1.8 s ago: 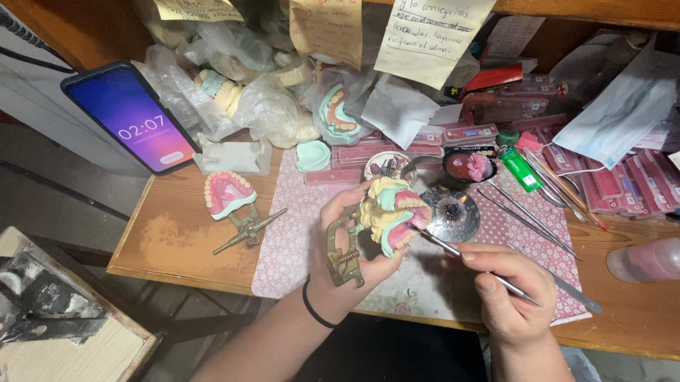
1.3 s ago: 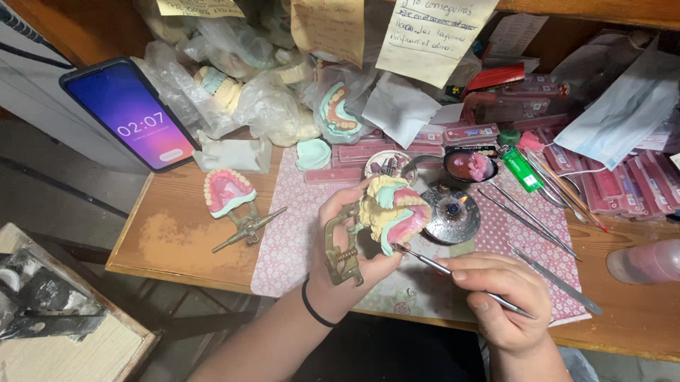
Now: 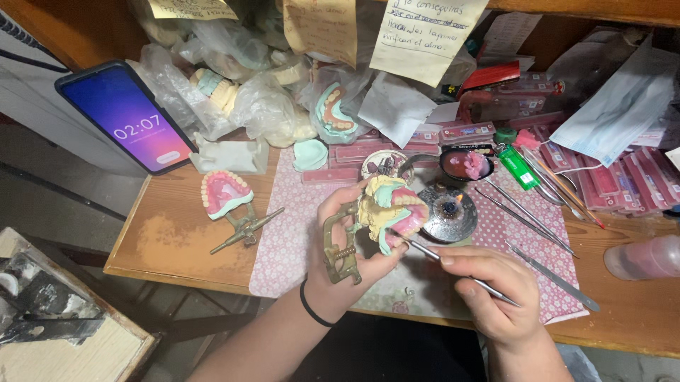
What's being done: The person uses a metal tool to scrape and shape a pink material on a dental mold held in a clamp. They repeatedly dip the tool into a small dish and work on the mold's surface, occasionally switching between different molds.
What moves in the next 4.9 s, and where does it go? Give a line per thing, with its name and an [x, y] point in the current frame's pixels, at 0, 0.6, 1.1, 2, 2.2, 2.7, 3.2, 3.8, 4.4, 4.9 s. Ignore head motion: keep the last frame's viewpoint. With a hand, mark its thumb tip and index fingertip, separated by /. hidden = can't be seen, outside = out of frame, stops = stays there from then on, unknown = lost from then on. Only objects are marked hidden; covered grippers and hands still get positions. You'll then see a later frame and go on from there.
metal wax carving tool: [454, 267] [476, 262] [455, 274] [452, 267] [455, 273] [534, 223] [527, 228] [514, 235] [527, 239] [525, 213]
left hand: [401, 243]/[360, 191] [403, 248]/[359, 190] [405, 243]/[360, 192] [404, 248]/[360, 191] [404, 248]/[362, 192] [404, 248]/[361, 189] [400, 244]/[351, 186] [396, 244]/[348, 194] [395, 247]/[348, 207] [399, 247]/[354, 191]
right hand: [462, 284]/[445, 264] [484, 274]/[470, 258] [464, 291]/[446, 272] [461, 284]/[445, 263] [464, 291]/[446, 270] [538, 224]/[525, 215] [524, 228]/[511, 217] [515, 229]/[504, 228] [523, 232]/[515, 227] [525, 209]/[512, 201]

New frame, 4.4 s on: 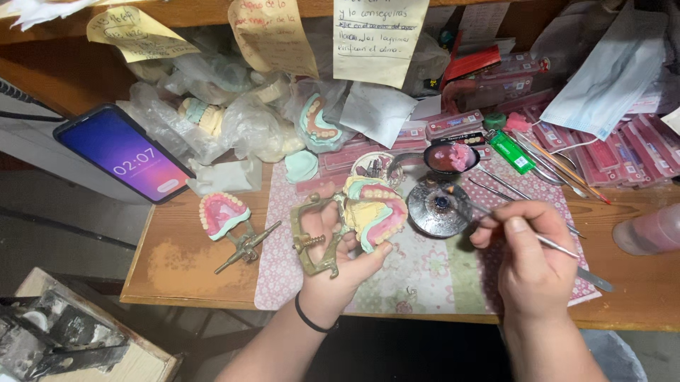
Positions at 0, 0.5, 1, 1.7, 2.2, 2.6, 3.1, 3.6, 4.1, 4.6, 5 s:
metal wax carving tool: [515, 227] [509, 201] [456, 272] [442, 282] [438, 289] [439, 285] [442, 283] [450, 268] [447, 277] [451, 281] [454, 282]
left hand: [386, 248]/[337, 215] [388, 248]/[339, 199] [387, 248]/[343, 201] [385, 241]/[374, 217] [389, 238]/[368, 205] [389, 240]/[356, 201] [388, 245]/[349, 194] stops
right hand: [510, 220]/[502, 216] [507, 197]/[495, 190] [468, 289]/[448, 275] [450, 299]/[435, 284] [443, 302]/[428, 290] [444, 301]/[429, 289] [452, 303]/[436, 281] [462, 283]/[446, 265] [460, 295]/[441, 276] [465, 299]/[444, 281] [471, 295]/[449, 284]

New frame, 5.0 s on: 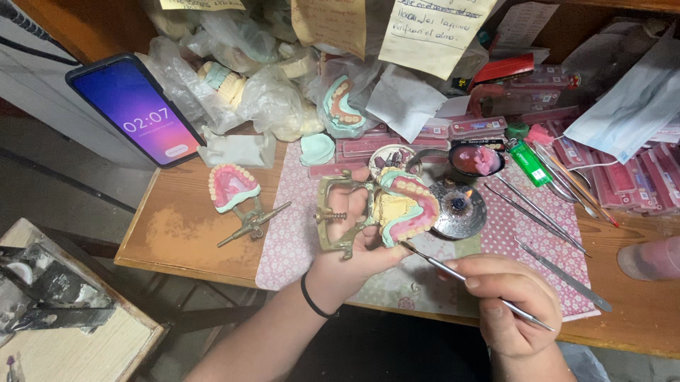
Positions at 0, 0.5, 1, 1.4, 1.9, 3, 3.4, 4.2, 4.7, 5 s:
metal wax carving tool: [476, 285] [531, 237] [524, 238] [524, 238] [524, 244] [462, 299] [460, 299] [465, 299] [470, 296] [501, 286]
left hand: [406, 248]/[373, 184] [406, 247]/[361, 190] [406, 246]/[360, 188] [408, 244]/[365, 188] [407, 245]/[364, 194] [409, 243]/[368, 187] [408, 244]/[370, 196] [409, 245]/[364, 183] [410, 246]/[368, 185] [414, 252]/[375, 185]
right hand: [493, 301]/[469, 287] [540, 234]/[522, 231] [524, 229]/[512, 229] [525, 230]/[513, 230] [526, 240]/[513, 236] [459, 310]/[445, 288] [458, 310]/[443, 291] [463, 306]/[445, 291] [473, 312]/[455, 290] [505, 301]/[483, 273]

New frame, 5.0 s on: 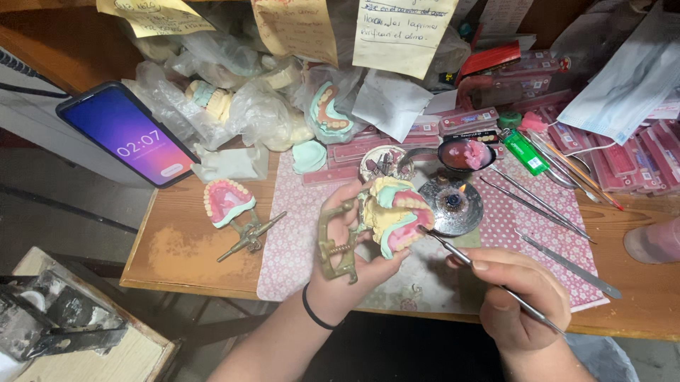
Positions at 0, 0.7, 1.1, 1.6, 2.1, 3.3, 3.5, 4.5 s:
metal wax carving tool: [494, 282] [483, 286] [553, 212] [548, 206] [490, 259] [473, 264] [464, 267] [464, 274]
right hand: [499, 297]/[477, 270] [488, 298]/[466, 277] [560, 207]/[538, 200] [553, 198]/[531, 193] [506, 264]/[484, 252] [485, 268]/[465, 256] [479, 275]/[457, 257] [475, 287]/[451, 266]

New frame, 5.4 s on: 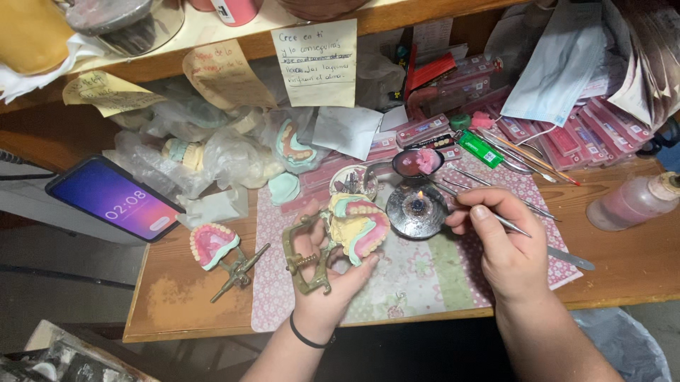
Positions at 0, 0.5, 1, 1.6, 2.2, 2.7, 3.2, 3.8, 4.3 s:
lower denture on yellow plaster mold in brass clamp frame: [340, 235] [336, 233] [324, 226] [97, 338] [149, 299] [149, 298] [157, 296] stops
metal wax carving tool: [482, 209] [516, 209] [492, 222] [445, 260] stops
upper denture with pink palate on brass T-shaped clamp arm: [221, 255] [221, 255] [221, 255] [221, 255] [221, 255] [225, 249] [239, 247] [327, 269] [347, 290]
left hand: [373, 259]/[317, 204] [367, 258]/[313, 212] [358, 252]/[292, 202] [146, 360]/[16, 353] [166, 324]/[106, 306] [160, 329]/[109, 301] [170, 338]/[118, 310] [303, 350]/[257, 279] [354, 347]/[349, 268]
right hand: [474, 206]/[462, 199] [521, 270]/[506, 190] [492, 223]/[481, 219] [339, 344]/[344, 266] outside [238, 302]/[249, 275] [254, 264]/[274, 252] [314, 236]/[310, 226] [319, 248]/[312, 224]

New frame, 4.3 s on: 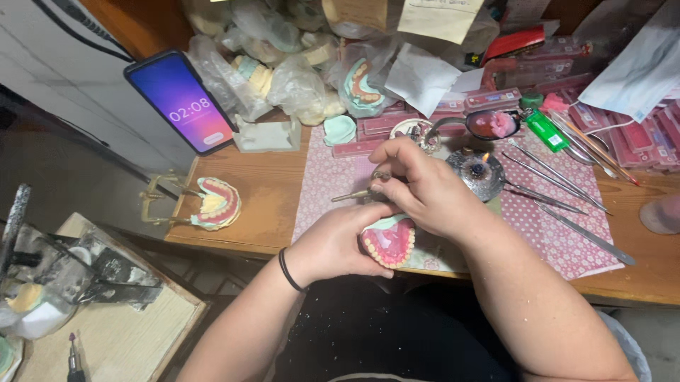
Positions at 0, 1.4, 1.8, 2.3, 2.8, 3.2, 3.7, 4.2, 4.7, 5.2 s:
metal wax carving tool: [539, 196] [547, 173] [551, 177] [525, 210] [474, 257] [469, 255] [477, 255] [466, 256] [468, 253] [462, 255]
upper denture with pink palate on brass T-shaped clamp arm: [387, 231] [408, 176] [406, 183] [399, 206] stops
left hand: [394, 277]/[402, 206] [430, 211]/[426, 143] [433, 223]/[427, 143] [420, 246]/[419, 180] [417, 247]/[413, 179] stops
right hand: [380, 179]/[378, 156] [527, 170]/[526, 160] [553, 167]/[533, 171] [503, 204]/[501, 192] [447, 249]/[479, 261] [443, 247]/[470, 261] [450, 245]/[479, 260] [440, 245]/[470, 261] [441, 244]/[469, 260] [438, 241]/[463, 260]

